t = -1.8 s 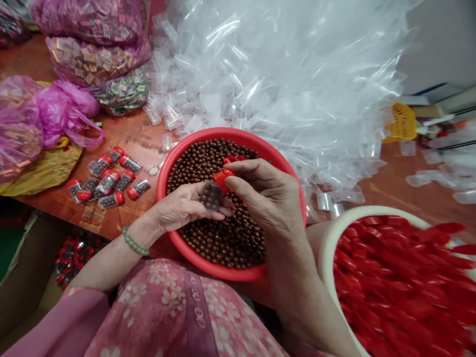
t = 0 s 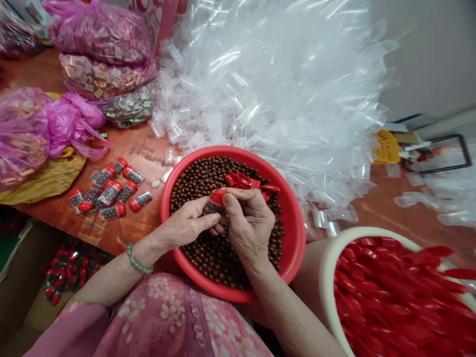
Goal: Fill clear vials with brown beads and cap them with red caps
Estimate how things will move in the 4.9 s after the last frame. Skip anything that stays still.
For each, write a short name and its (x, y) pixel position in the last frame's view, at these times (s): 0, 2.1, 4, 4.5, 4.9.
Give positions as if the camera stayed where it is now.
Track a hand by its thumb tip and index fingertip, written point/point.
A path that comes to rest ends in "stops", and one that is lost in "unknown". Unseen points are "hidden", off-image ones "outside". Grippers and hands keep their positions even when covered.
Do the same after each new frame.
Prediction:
clear plastic vial: hidden hidden hidden (198, 209) (210, 204)
left hand: (231, 219)/(228, 215) (78, 248)/(70, 242) unknown
right hand: (224, 195)/(226, 198) (187, 228)/(184, 212) (226, 227)/(216, 233) (192, 221)/(191, 205) (204, 216)/(202, 199)

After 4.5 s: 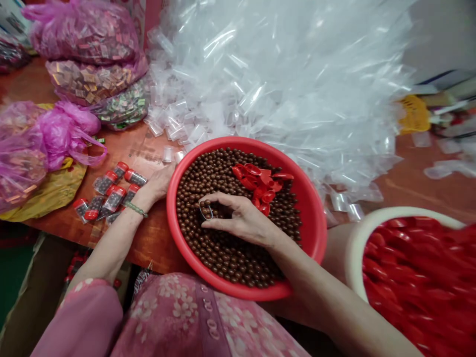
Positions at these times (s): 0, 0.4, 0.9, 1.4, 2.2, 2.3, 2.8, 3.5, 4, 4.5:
clear plastic vial: (207, 209) (219, 203) (223, 197) (223, 205) (223, 202) (223, 202) (217, 192) (224, 197) (225, 197) (225, 204)
red cap: hidden hidden hidden hidden hidden hidden hidden (269, 206) (251, 201) (260, 188)
left hand: (183, 178)/(185, 174) (180, 170)/(184, 169) (200, 190)/(204, 179) (227, 217)/(230, 188) (226, 214)/(226, 185) (227, 214)/(226, 185) (230, 214)/(227, 188) (239, 209)/(236, 189) (244, 215)/(236, 194) (244, 218)/(234, 204)
right hand: (201, 223)/(198, 205) (214, 217)/(210, 198) (215, 211)/(210, 192) (228, 222)/(214, 200) (229, 217)/(233, 205) (229, 217)/(236, 206) (244, 225)/(243, 212) (270, 211)/(264, 210) (257, 202)/(246, 203) (283, 189)/(281, 185)

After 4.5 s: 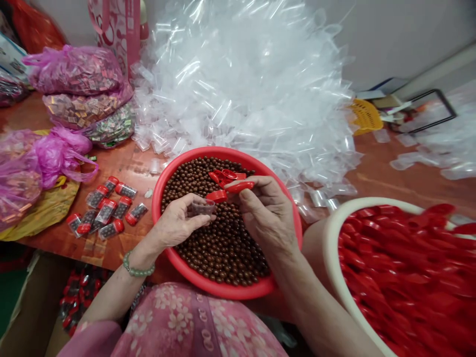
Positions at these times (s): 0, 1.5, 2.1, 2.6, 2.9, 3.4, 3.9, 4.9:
clear plastic vial: (201, 208) (201, 211) (199, 213) (195, 213) (195, 212) (204, 212) (203, 222) (195, 236)
red cap: (227, 191) (211, 200) (205, 205) (199, 204) (199, 203) (210, 203) (206, 209) (198, 223)
left hand: (217, 219)/(209, 207) (213, 219)/(216, 214) (211, 220)/(211, 221) (218, 222)/(214, 218) (215, 219)/(216, 214) (221, 215)/(217, 220) (203, 196)/(211, 213) (191, 205)/(200, 233)
right hand: (242, 190)/(244, 187) (214, 205)/(209, 194) (198, 227)/(197, 197) (192, 225)/(194, 192) (193, 225)/(194, 193) (201, 223)/(207, 194) (197, 229)/(198, 200) (187, 245)/(186, 213)

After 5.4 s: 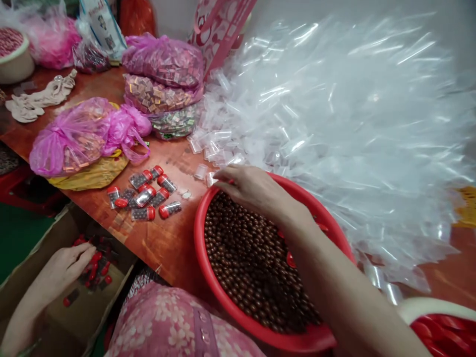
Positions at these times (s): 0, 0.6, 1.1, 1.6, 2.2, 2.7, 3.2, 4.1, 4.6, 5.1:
clear plastic vial: hidden hidden (242, 196) (263, 238) (252, 228) (269, 232) (269, 233) (268, 232) (263, 252) (259, 259)
red cap: hidden hidden hidden hidden hidden hidden hidden (297, 230) (302, 269) (288, 269)
right hand: (215, 181)/(213, 182) (191, 173)/(194, 170) (252, 190)/(237, 188) (257, 247)/(251, 227) (243, 234)/(246, 216) (282, 250)/(277, 230) (300, 241)/(314, 250) (298, 235)/(297, 233) (317, 275)/(303, 264) (300, 264)/(277, 257)

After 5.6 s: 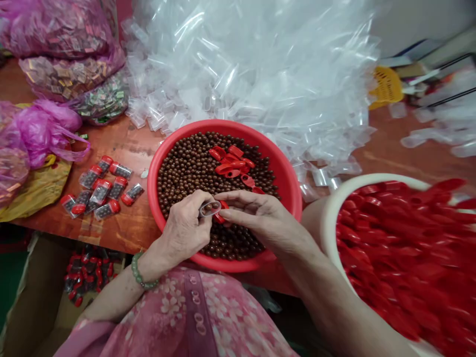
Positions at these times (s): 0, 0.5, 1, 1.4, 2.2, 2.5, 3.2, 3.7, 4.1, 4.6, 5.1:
clear plastic vial: (210, 208) (204, 200) (205, 203) (206, 208) (207, 205) (206, 204) (206, 204) (209, 207) (206, 200) (212, 204) (205, 204)
red cap: (221, 211) (249, 181) (222, 179) (217, 185) (211, 189) (225, 192) (225, 194) (223, 199) (238, 178) (231, 186) (210, 194)
left hand: (208, 211)/(215, 210) (224, 209)/(218, 196) (217, 229)/(219, 202) (205, 232)/(225, 209) (221, 216)/(227, 216) (220, 213)/(223, 211) (220, 212)/(222, 210) (226, 215)/(222, 216) (220, 209)/(224, 195) (224, 216)/(234, 203) (218, 209)/(224, 211)
right hand: (218, 211)/(213, 199) (242, 191)/(247, 170) (221, 186)/(220, 164) (217, 188)/(209, 170) (213, 191)/(202, 180) (230, 197)/(215, 186) (230, 198)/(212, 190) (227, 203)/(208, 199) (239, 182)/(230, 167) (234, 194)/(235, 174) (219, 202)/(206, 185)

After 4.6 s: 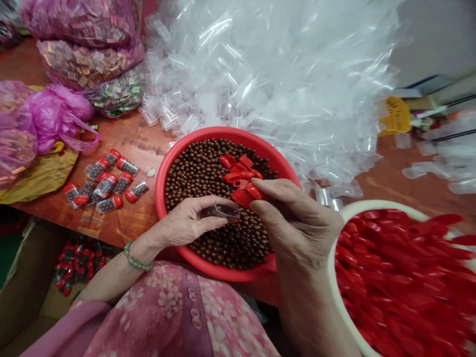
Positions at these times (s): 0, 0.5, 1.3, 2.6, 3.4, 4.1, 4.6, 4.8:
clear plastic vial: (222, 210) (213, 209) (219, 213) (208, 209) (165, 242) hidden hidden hidden
red cap: (247, 194) (222, 200) (226, 206) (216, 199) (170, 235) hidden hidden hidden
red cap: hidden hidden hidden hidden hidden (237, 172) (234, 187) (228, 196)
left hand: (234, 223)/(244, 212) (227, 216)/(232, 218) (223, 222)/(223, 224) (233, 218)/(232, 214) (174, 246)/(185, 232) (162, 133)/(163, 128) (175, 118)/(167, 114) (181, 125)/(172, 117)
right hand: (248, 203)/(254, 184) (229, 209)/(220, 191) (228, 207)/(234, 203) (203, 221)/(211, 187) (219, 202)/(214, 180) (237, 175)/(237, 168) (236, 188)/(232, 182) (232, 197)/(226, 195)

